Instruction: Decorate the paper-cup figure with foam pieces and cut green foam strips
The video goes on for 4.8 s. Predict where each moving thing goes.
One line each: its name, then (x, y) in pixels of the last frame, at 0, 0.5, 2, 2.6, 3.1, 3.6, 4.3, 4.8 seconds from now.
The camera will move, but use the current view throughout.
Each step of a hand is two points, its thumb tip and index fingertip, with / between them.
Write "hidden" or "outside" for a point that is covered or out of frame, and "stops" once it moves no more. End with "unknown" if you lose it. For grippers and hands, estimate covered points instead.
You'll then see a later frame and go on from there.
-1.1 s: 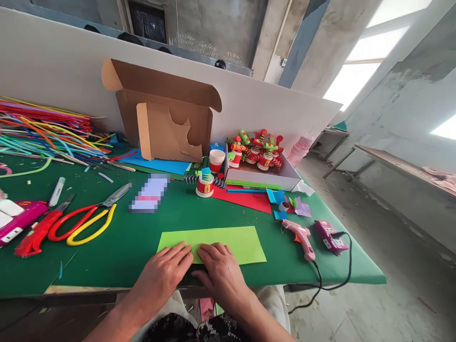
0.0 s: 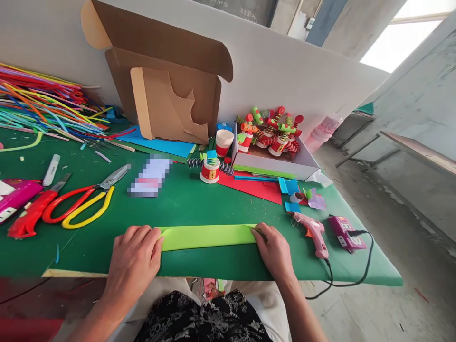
left hand: (160, 235)/(159, 245) (161, 233)/(157, 246) (160, 235)/(154, 247) (157, 232)/(156, 228) (159, 240)/(197, 237) (169, 241)/(199, 243) (174, 244)/(198, 244) (202, 281)/(213, 251)
right hand: (255, 228)/(253, 236) (255, 226)/(254, 235) (259, 229)/(260, 239) (259, 230)/(258, 234) (259, 230)/(257, 227) (260, 230)/(257, 228) (194, 286)/(197, 248) (195, 282)/(198, 244)

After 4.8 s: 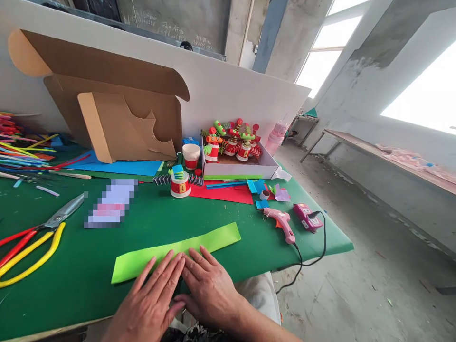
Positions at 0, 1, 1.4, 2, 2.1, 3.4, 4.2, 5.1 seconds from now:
light green foam sheet: (181, 251) (179, 253) (183, 250) (182, 250) (182, 251) (193, 249) stops
left hand: (180, 296)/(187, 262) (177, 301)/(176, 261) (134, 312)/(130, 273) (131, 252)/(128, 246) (126, 253)/(121, 252) (141, 261)/(142, 270) (145, 252)/(144, 265) (142, 252)/(146, 263)
right hand: (174, 301)/(173, 260) (232, 264)/(226, 241) (237, 259)/(230, 239) (236, 257)/(231, 236) (231, 256)/(228, 233) (237, 235)/(238, 243) (235, 233)/(242, 241) (235, 232)/(239, 241)

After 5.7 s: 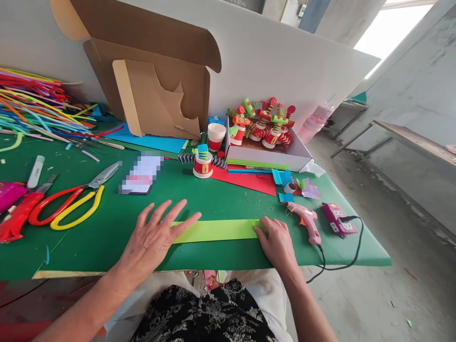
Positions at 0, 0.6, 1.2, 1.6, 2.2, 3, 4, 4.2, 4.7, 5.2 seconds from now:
left hand: (166, 224)/(195, 214) (183, 233)/(213, 238) (181, 229)/(212, 240) (177, 229)/(208, 241) (180, 236)/(209, 241) (181, 232)/(207, 239) (218, 273)/(207, 235) (207, 273)/(195, 236) (187, 265)/(176, 225) (216, 250)/(205, 214)
right hand: (256, 223)/(260, 233) (256, 223)/(260, 233) (257, 223)/(260, 232) (270, 225)/(267, 216) (196, 276)/(212, 229) (222, 222)/(233, 198) (207, 210)/(208, 191) stops

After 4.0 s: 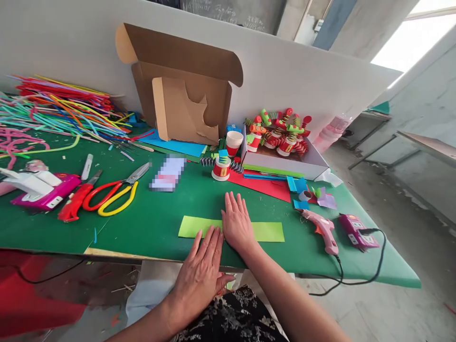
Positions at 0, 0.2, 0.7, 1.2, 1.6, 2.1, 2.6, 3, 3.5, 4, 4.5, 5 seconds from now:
left hand: (234, 271)/(225, 233) (224, 269)/(214, 233) (209, 257)/(203, 219) (232, 249)/(223, 214) (201, 251)/(193, 217) (190, 251)/(192, 219) (191, 254)/(193, 221) (204, 261)/(205, 223) (227, 271)/(224, 225) (201, 266)/(199, 224) (194, 250)/(198, 219) (221, 269)/(229, 238)
right hand: (224, 211)/(225, 194) (224, 211)/(225, 194) (223, 211)/(225, 194) (225, 210)/(227, 193) (226, 209)/(227, 194) (182, 254)/(196, 217) (241, 243)/(249, 216) (247, 251)/(256, 217) (233, 252)/(241, 221) (258, 250)/(270, 222) (264, 252)/(272, 226) (225, 266)/(236, 231)

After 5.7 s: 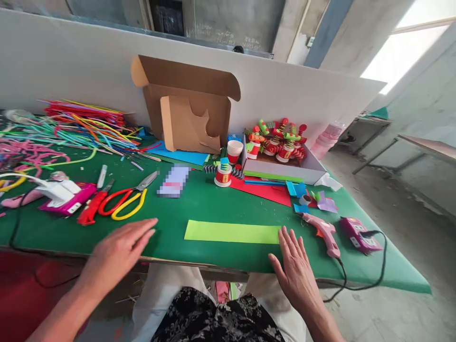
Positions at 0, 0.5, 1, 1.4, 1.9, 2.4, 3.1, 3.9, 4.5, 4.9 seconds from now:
light green foam sheet: (235, 233) (235, 233) (235, 233) (233, 233) (233, 233) (233, 234) (234, 233) (233, 233) (233, 232) (216, 230)
red utility knife: (95, 204) (113, 215) (129, 225) (141, 233) (147, 238) (149, 244) (153, 243) (159, 247) (139, 242) (130, 226)
right hand: (268, 254)/(276, 227) (210, 223)/(217, 202) (207, 226)/(212, 206) (198, 221)/(200, 203) (200, 223)/(199, 205) (199, 227)/(188, 224) (199, 227)/(188, 224) (198, 227)/(187, 224) (245, 240)/(241, 220) (231, 238)/(231, 219)

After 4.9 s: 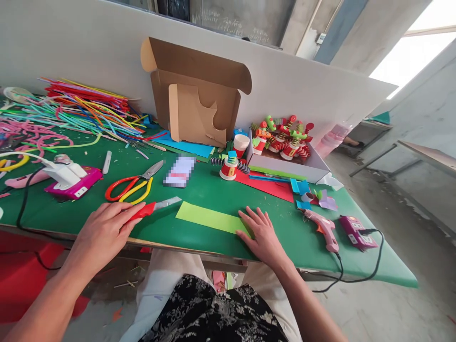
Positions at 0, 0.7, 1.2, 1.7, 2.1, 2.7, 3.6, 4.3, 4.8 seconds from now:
red utility knife: (147, 210) (152, 210) (157, 220) (168, 224) (169, 224) (172, 227) (185, 227) (192, 229) (196, 230)
left hand: (137, 214)/(146, 204) (145, 213)/(154, 203) (148, 224)/(158, 213) (159, 228)/(171, 218) (161, 228)/(172, 219) (165, 228)/(175, 222) (177, 230)/(187, 224) (184, 232)/(195, 226) (187, 233)/(198, 227)
right hand: (236, 230)/(236, 211) (227, 224)/(217, 216) (225, 223)/(216, 214) (221, 222)/(212, 214) unknown

